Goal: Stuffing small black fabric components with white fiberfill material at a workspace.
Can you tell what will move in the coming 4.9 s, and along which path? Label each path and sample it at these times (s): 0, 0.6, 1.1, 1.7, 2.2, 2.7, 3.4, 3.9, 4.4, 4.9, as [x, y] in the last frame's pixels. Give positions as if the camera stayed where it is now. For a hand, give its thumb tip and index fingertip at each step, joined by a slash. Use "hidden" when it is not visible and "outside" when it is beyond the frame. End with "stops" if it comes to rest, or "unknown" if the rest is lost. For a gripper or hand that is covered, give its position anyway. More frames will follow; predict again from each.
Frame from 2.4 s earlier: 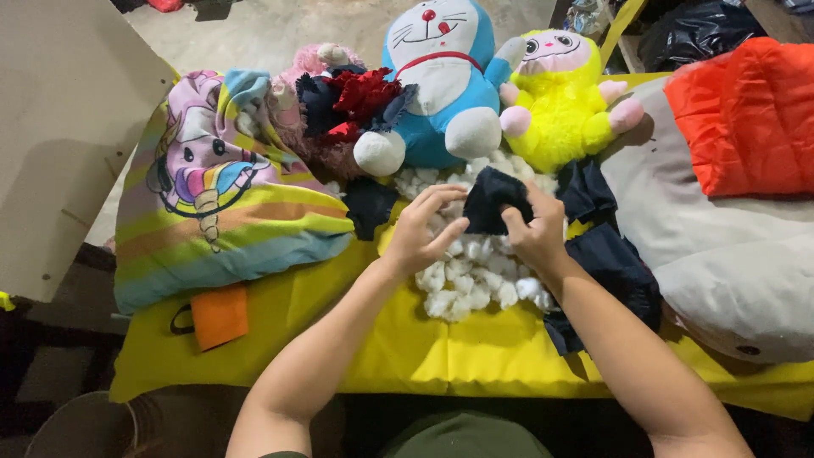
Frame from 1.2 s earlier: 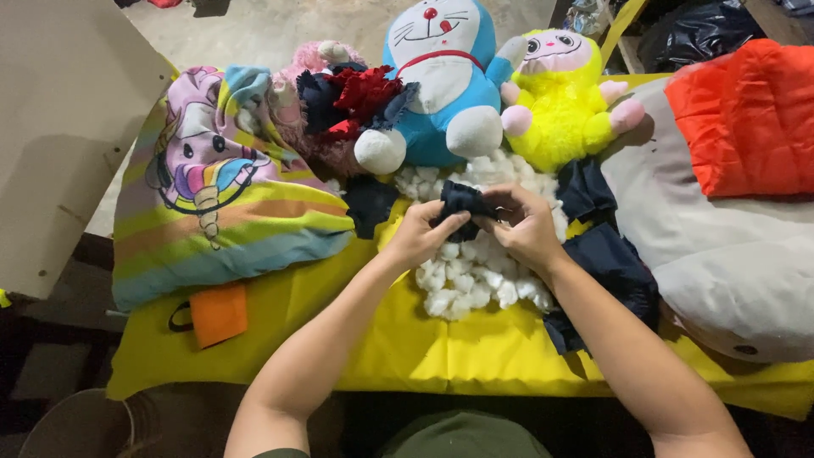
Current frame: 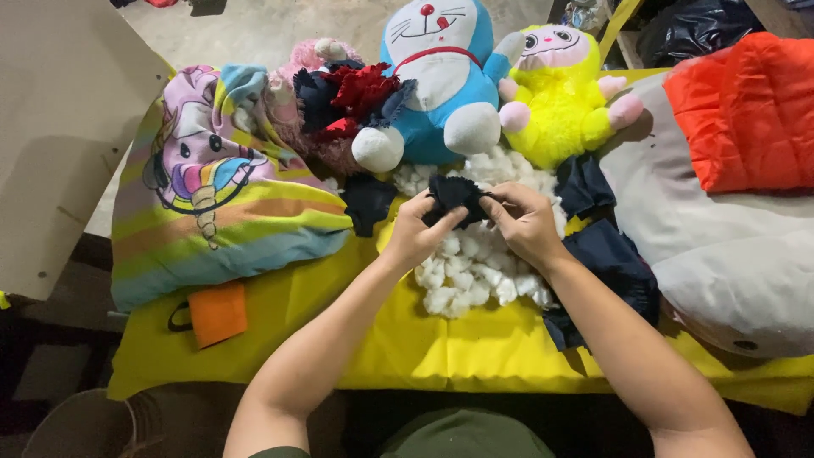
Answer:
left hand: [465, 209]/[455, 222] [451, 207]/[449, 217] [463, 213]/[460, 211] [464, 215]/[460, 212] [464, 209]/[458, 205] [467, 216]/[463, 208] [459, 209]/[444, 216] [464, 211]/[458, 213] [462, 218]/[460, 212] [459, 213]/[455, 206]
right hand: [483, 196]/[480, 198] [484, 206]/[479, 196] [477, 211]/[474, 203] [477, 214]/[475, 204] [479, 210]/[479, 201] [474, 213]/[477, 206] [474, 212]/[475, 206] [474, 213]/[476, 209] [467, 212]/[472, 213] [486, 201]/[489, 204]

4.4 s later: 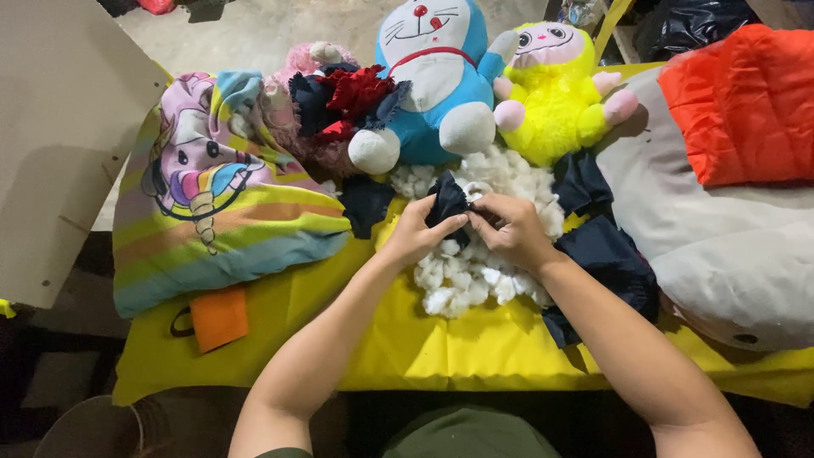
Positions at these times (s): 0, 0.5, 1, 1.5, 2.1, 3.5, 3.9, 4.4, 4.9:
small black fabric piece: [448, 204] [453, 199] [462, 192] [473, 198] [483, 192] [470, 194] [467, 197] [467, 198] [481, 197]
left hand: [458, 218]/[456, 211] [455, 213]/[451, 206] [448, 201]/[441, 195] [455, 207]/[445, 207] [451, 199]/[450, 192] [467, 222]/[460, 202] [465, 221]/[459, 205] [461, 215]/[458, 207] [458, 210]/[443, 210]
right hand: [463, 211]/[468, 212] [481, 200]/[484, 203] [497, 190]/[497, 197] [462, 211]/[480, 178] [479, 204]/[497, 172] [475, 210]/[481, 210] [465, 212]/[474, 204] [475, 219]/[481, 209] [497, 207]/[499, 208]

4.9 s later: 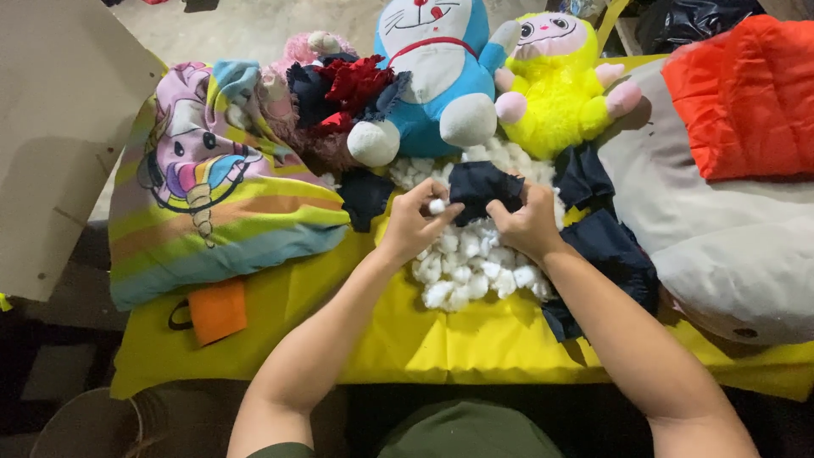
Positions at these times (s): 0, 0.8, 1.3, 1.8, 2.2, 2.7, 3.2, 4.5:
small black fabric piece: [482, 190] [470, 192] [463, 205] [454, 203] [464, 171] [466, 181] [466, 184] [469, 191]
left hand: [459, 203]/[444, 202] [460, 203]/[459, 187] [455, 199]/[455, 188] [426, 184]/[431, 198] [439, 184]/[429, 179] [444, 189]/[441, 178] [439, 185]/[439, 174] [452, 191]/[447, 182]
right hand: [498, 201]/[500, 201] [472, 202]/[478, 189] [485, 183]/[485, 190] [474, 208]/[477, 205] [483, 188]/[484, 188] [483, 188]/[485, 193] [488, 193]/[490, 195] [487, 197]/[484, 194]

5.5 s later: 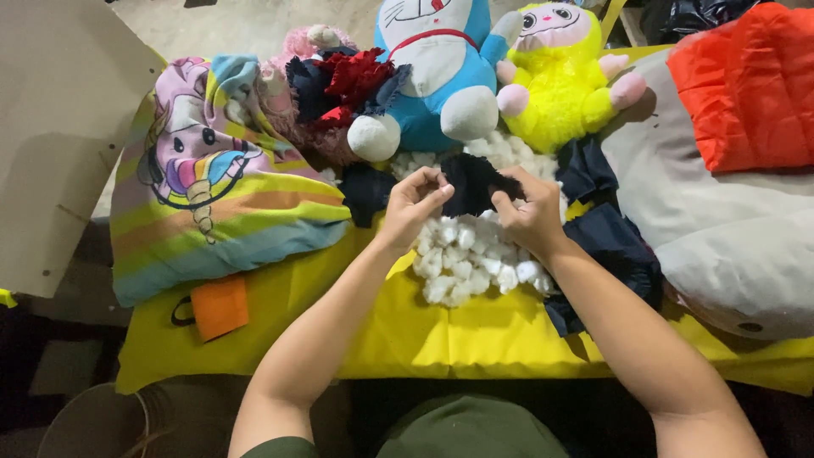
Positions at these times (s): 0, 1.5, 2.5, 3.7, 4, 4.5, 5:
small black fabric piece: [473, 184] [482, 187] [473, 193] [464, 177] [461, 178] stops
left hand: [452, 187]/[447, 186] [469, 203]/[463, 193] [473, 216]/[475, 207] [456, 198]/[461, 195] [457, 196]/[460, 200] [458, 204]/[455, 198] [459, 196]/[459, 200]
right hand: [499, 190]/[492, 183] [487, 176]/[490, 186] [484, 179]/[487, 197] [487, 186]/[485, 187] [486, 193]/[482, 190] [476, 194]/[480, 187] [477, 205]/[469, 189]

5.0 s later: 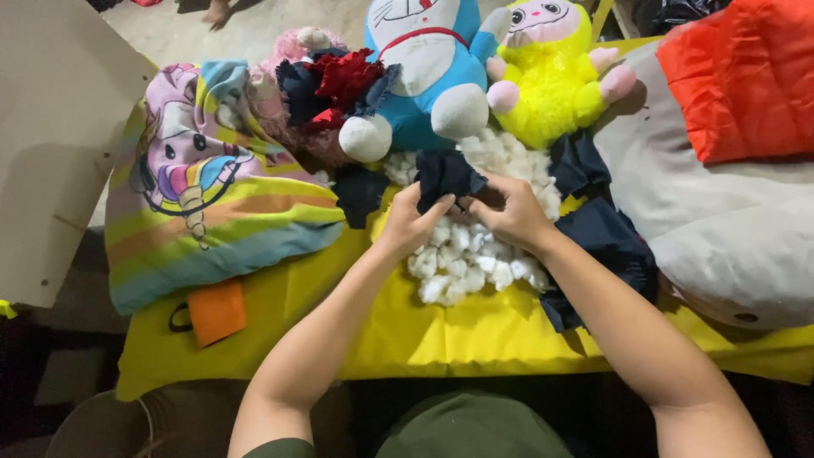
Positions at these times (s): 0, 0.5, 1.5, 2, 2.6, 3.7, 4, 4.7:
left hand: [450, 194]/[451, 198] [449, 197]/[448, 190] [455, 212]/[448, 205] [468, 210]/[445, 216] [456, 199]/[433, 213] [456, 198]/[434, 214] [459, 204]/[440, 213] [457, 210]/[442, 219]
right hand: [469, 203]/[460, 188] [465, 195]/[466, 199] [465, 195]/[470, 206] [462, 180]/[470, 206] [465, 203]/[464, 208] [464, 200]/[474, 205] [468, 204]/[478, 204] [475, 204]/[480, 210]

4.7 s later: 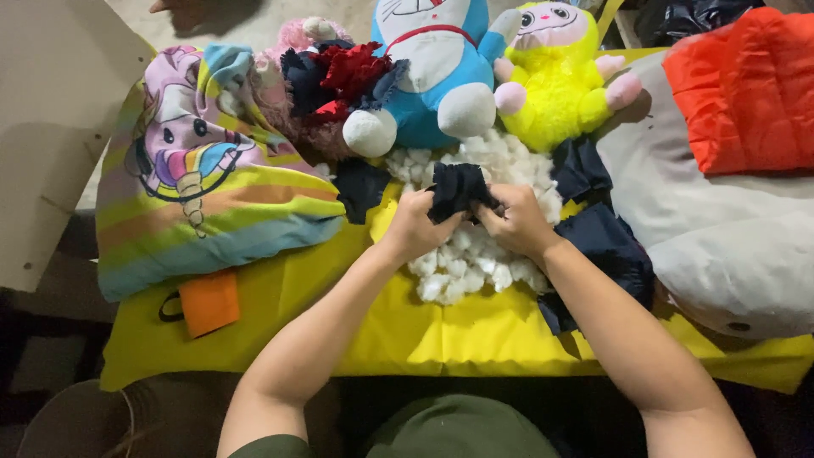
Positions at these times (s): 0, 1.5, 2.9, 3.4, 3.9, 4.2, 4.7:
small black fabric piece: [459, 188] [463, 180] [470, 178] stops
left hand: [461, 210]/[445, 218] [458, 206]/[451, 205] [457, 207]/[447, 204] [461, 208]/[442, 212] [462, 206]/[453, 199] [458, 206]/[452, 203] [460, 199]/[455, 194]
right hand: [479, 204]/[484, 210] [473, 193]/[480, 197] [464, 199]/[481, 202] [468, 194]/[474, 192] [472, 197]/[482, 195] [478, 200]/[486, 205] [475, 203]/[478, 188]

